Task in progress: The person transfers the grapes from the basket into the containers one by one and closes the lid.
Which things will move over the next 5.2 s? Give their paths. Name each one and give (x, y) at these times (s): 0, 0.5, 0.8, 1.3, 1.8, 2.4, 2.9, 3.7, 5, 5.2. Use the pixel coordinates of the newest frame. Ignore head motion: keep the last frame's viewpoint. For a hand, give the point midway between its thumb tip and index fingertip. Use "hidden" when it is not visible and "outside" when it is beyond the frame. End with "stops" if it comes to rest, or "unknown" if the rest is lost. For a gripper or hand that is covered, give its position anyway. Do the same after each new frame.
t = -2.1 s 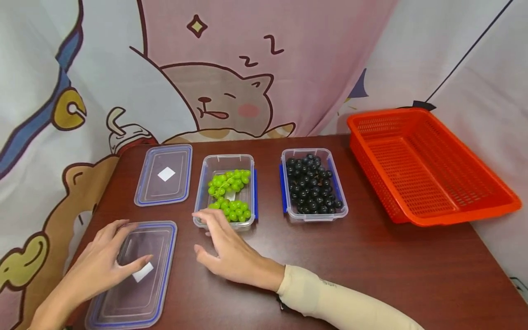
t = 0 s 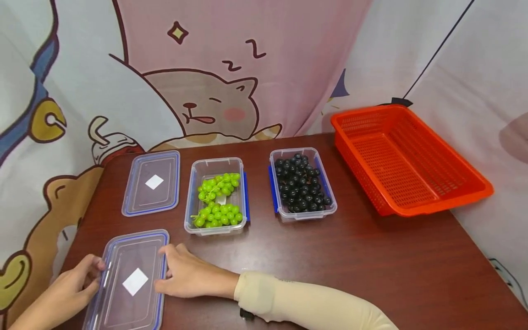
clear plastic lid with blue rim: (132, 282) (131, 284) (131, 278) (132, 267) (138, 254) (158, 234) (175, 223) (199, 213) (238, 191) (242, 189)
left hand: (104, 277) (109, 274) (107, 270) (108, 252) (113, 240) (133, 224) (151, 212) (174, 201) (209, 177) (213, 177)
right hand: (161, 269) (166, 268) (164, 261) (168, 246) (175, 232) (194, 214) (212, 203) (234, 193) (274, 171) (277, 170)

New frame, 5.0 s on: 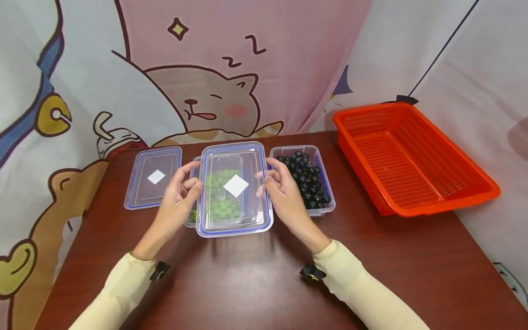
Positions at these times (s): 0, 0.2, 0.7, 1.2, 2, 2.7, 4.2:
clear plastic lid with blue rim: (234, 187) (239, 186) (249, 183) (256, 180) (275, 166) (285, 159) (297, 166)
left hand: (207, 173) (210, 173) (223, 175) (232, 179) (254, 172) (263, 169) (267, 163)
right hand: (271, 168) (274, 167) (281, 167) (289, 167) (310, 159) (324, 153) (334, 165)

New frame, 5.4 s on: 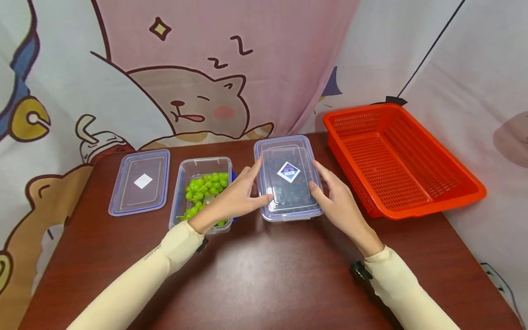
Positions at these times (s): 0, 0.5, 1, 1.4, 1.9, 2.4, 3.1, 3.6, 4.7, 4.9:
left hand: (273, 175) (275, 176) (277, 176) (277, 176) (277, 175) (276, 177) (270, 178) (271, 178) (217, 169) (207, 168)
right hand: (317, 172) (317, 172) (319, 173) (317, 174) (316, 175) (317, 176) (320, 179) (321, 178) (272, 168) (264, 168)

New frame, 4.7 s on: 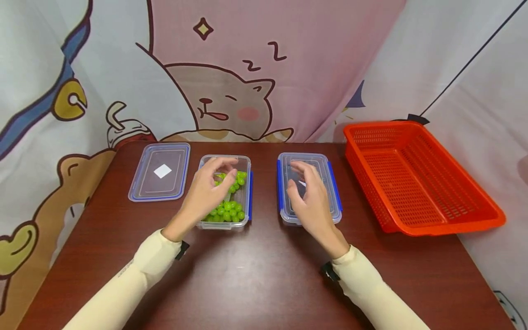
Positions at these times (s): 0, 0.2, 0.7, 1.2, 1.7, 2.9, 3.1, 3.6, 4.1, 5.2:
left hand: (243, 168) (233, 166) (204, 159) (182, 160) (165, 159) (146, 163) (146, 164) (148, 168) (149, 168) (138, 166)
right hand: (296, 172) (288, 171) (260, 171) (228, 170) (206, 166) (166, 165) (169, 163) (171, 165) (174, 165) (177, 165)

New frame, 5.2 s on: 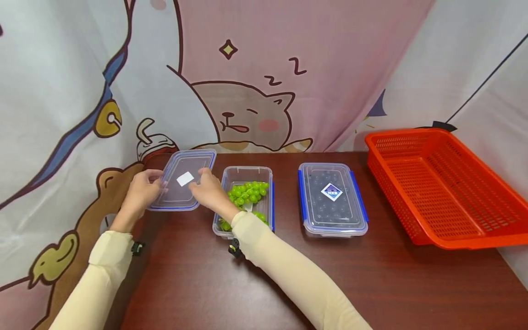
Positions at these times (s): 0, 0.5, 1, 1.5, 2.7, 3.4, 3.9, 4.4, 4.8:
clear plastic lid with blue rim: (184, 180) (190, 175) (201, 177) (217, 177) (242, 181) (245, 166) (242, 155) (236, 167) (241, 175)
left hand: (166, 176) (173, 173) (184, 172) (199, 172) (219, 174) (223, 167) (221, 159) (218, 161) (221, 170)
right hand: (202, 176) (218, 166) (230, 168) (247, 169) (273, 174) (277, 170) (277, 162) (276, 169) (275, 171)

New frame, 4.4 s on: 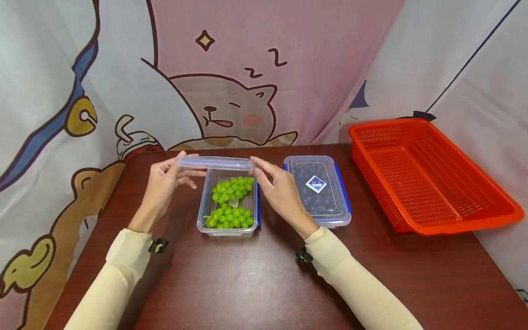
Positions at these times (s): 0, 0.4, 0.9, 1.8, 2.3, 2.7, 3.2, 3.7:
clear plastic lid with blue rim: (217, 163) (223, 171) (227, 182) (228, 194) stops
left hand: (199, 157) (203, 167) (212, 183) (212, 193) stops
right hand: (259, 163) (258, 166) (251, 179) (252, 189) (253, 188) (253, 189) (261, 191) (257, 200)

